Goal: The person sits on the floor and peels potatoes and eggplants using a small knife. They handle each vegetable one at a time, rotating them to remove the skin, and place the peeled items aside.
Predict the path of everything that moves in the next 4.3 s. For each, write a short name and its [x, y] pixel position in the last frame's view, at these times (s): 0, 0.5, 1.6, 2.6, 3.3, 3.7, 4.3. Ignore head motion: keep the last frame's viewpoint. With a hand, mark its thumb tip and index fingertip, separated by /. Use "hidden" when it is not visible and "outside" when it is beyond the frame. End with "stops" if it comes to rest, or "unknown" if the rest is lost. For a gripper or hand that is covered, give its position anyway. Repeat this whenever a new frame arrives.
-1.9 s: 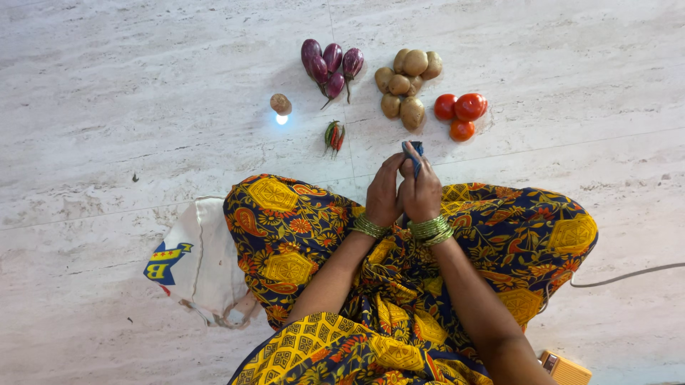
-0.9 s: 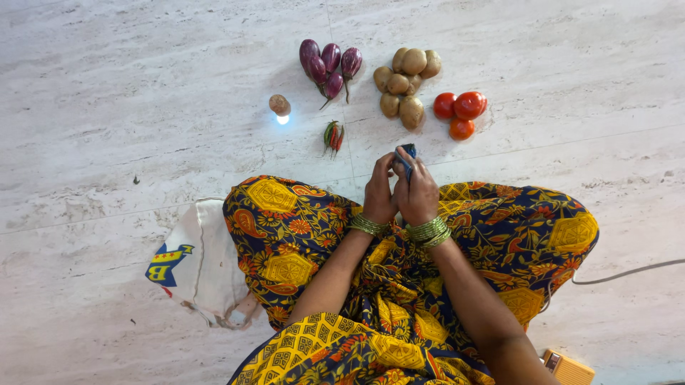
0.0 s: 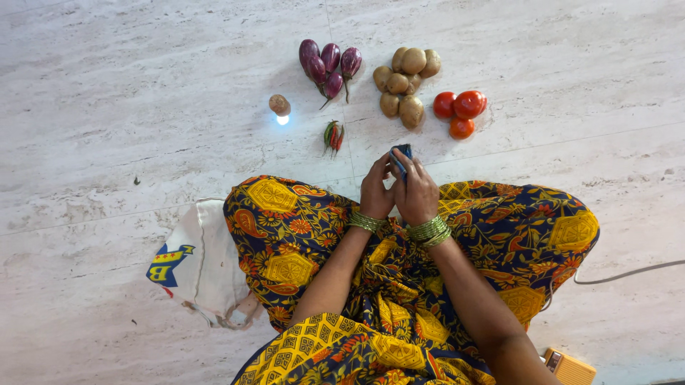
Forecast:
small blue cloth: [401, 156] [411, 165] [418, 166] [398, 161] [403, 159] [416, 169] [416, 162]
right hand: [397, 168]/[397, 149] [409, 159]/[397, 166] [418, 164]/[409, 165] [402, 178]/[399, 156] [403, 175]/[402, 158] [418, 165]/[408, 165] [413, 160]/[408, 161]

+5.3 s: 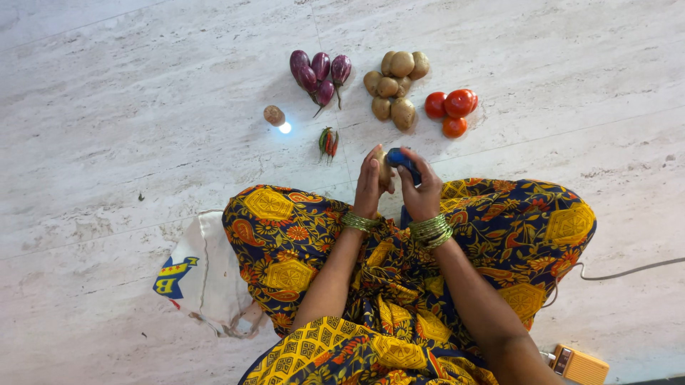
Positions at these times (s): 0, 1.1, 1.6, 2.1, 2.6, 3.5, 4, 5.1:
light brown potato: [383, 169] [369, 170] [387, 183] [383, 179] [385, 187] [366, 182] [378, 191] [370, 176]
small blue cloth: [400, 160] [389, 177] [391, 171] [395, 171] [393, 175] [387, 177] [380, 177] [403, 170]
left hand: [371, 162]/[380, 149] [342, 161]/[379, 160] [376, 161]/[395, 175] [366, 162]/[385, 165] [371, 164]/[385, 160] [352, 165]/[373, 165] [369, 164]/[383, 176] [375, 171]/[366, 164]
right hand: [401, 168]/[404, 151] [386, 179]/[385, 169] [396, 179]/[389, 167] [395, 172]/[392, 162] [393, 177]/[390, 166] [385, 180]/[386, 169] [387, 186]/[380, 174] [403, 170]/[402, 160]

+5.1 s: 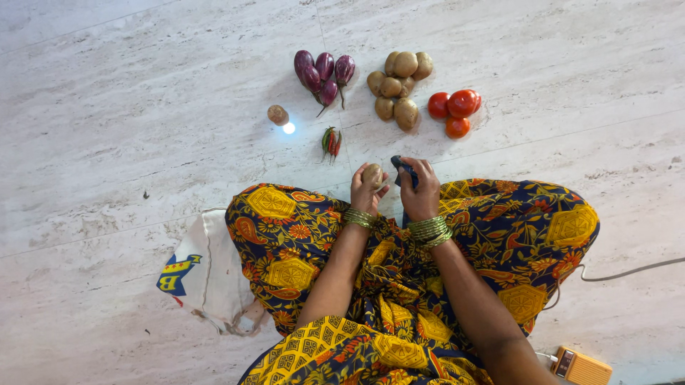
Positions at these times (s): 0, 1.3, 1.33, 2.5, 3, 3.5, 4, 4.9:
light brown potato: [371, 175] [389, 120] [389, 121] [377, 137] stops
small blue cloth: [404, 169] [420, 163] [420, 163] [421, 158] [422, 167] [422, 174] [417, 172] [414, 174]
white bag with blue and yellow logo: [210, 273] [210, 273] [210, 273] [210, 273] [224, 261] [212, 251] [217, 262] [218, 272]
left hand: [377, 171]/[368, 163] [400, 128]/[384, 108] [399, 129]/[384, 109] [171, 312]/[168, 308] [228, 284]/[220, 276] [224, 238]/[228, 228] [239, 239]/[239, 229] [233, 311]/[221, 306]
right hand: [404, 169]/[403, 160] [423, 161]/[424, 153] [423, 161]/[424, 153] [427, 152]/[430, 145] [427, 161]/[428, 157] [426, 168]/[427, 162] [422, 167]/[424, 160] [420, 169]/[421, 163]

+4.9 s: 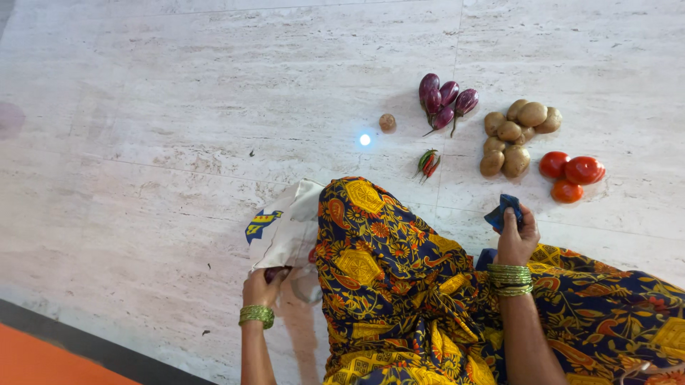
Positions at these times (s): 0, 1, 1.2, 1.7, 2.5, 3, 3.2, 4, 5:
small blue cloth: [502, 213] [497, 210] [488, 208] [462, 215] [450, 217] [468, 214] [459, 218] stops
purple eggplant: [275, 275] [442, 195] [447, 198] [460, 206] [460, 205] [462, 210] [467, 205] [459, 205] [454, 206]
left hand: [286, 269]/[276, 261] [455, 200]/[447, 182] [461, 203]/[455, 190] [450, 195]/[469, 199] [450, 193]/[462, 203] [454, 198]/[474, 193] [456, 197]/[473, 196] [445, 197]/[466, 198] [443, 195]/[460, 210]
right hand: [510, 209]/[513, 204] [503, 208]/[508, 201] [494, 208]/[499, 199] [468, 222]/[465, 208] [456, 226]/[452, 212] [471, 223]/[471, 209] [467, 229]/[462, 214] [457, 224]/[456, 210] [458, 229]/[459, 215]

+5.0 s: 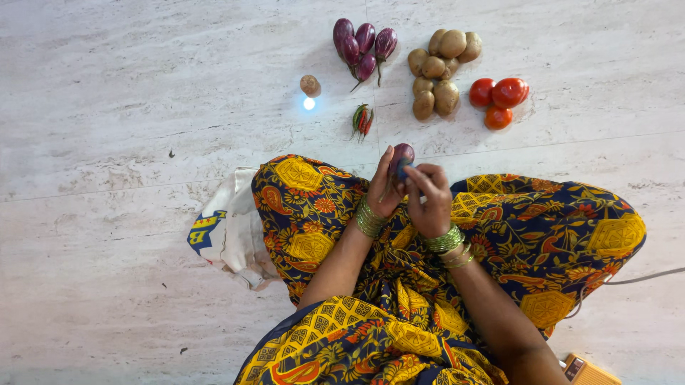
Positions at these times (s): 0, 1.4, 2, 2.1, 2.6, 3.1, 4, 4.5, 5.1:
small blue cloth: [404, 169] [392, 181] [391, 181] [398, 176] [402, 170] [414, 167] [408, 168] [392, 179] [406, 169]
left hand: [389, 149]/[408, 159] [389, 151]/[408, 150] [394, 156]/[414, 147] [396, 154]/[416, 147] [394, 152]/[408, 154] [393, 155]/[412, 154] [397, 152]/[412, 159] [386, 147]/[404, 150] [394, 150]/[409, 149]
right hand: [409, 181]/[406, 167] [403, 192]/[395, 179] [404, 189]/[396, 178] [408, 185]/[400, 173] [409, 181]/[405, 172] [418, 172]/[414, 163] [418, 173]/[414, 164] [403, 187]/[397, 178] [413, 180]/[412, 169]

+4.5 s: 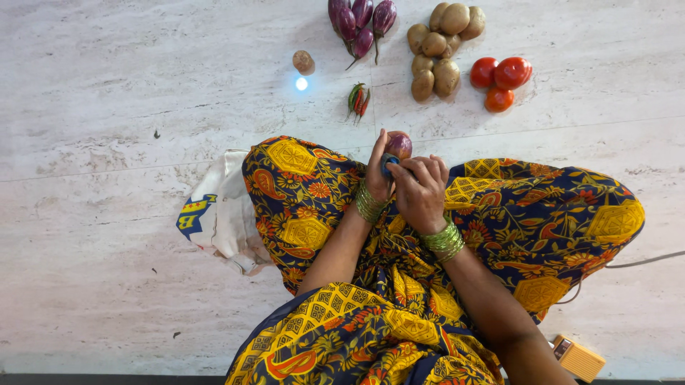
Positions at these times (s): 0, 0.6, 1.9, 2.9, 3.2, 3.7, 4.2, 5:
small blue cloth: [390, 165] [404, 155] [410, 152] [400, 159] [404, 153] [408, 157] [433, 140] [425, 149]
purple eggplant: [397, 147] [401, 146] [396, 149] [401, 148] [407, 143] [409, 142] [411, 150] [407, 153]
left hand: [383, 131]/[402, 135] [391, 134]/[407, 134] [387, 133]/[406, 138] [387, 132]/[412, 146] [394, 131]/[415, 142] [395, 131]/[419, 128] [399, 136]/[423, 141] [395, 134]/[421, 136]
right hand: [400, 173]/[395, 164] [411, 166]/[410, 155] [414, 163]/[415, 152] [407, 168]/[402, 158] [415, 161]/[410, 150] [415, 162]/[412, 155] [436, 143]/[436, 133] [427, 152]/[425, 143]

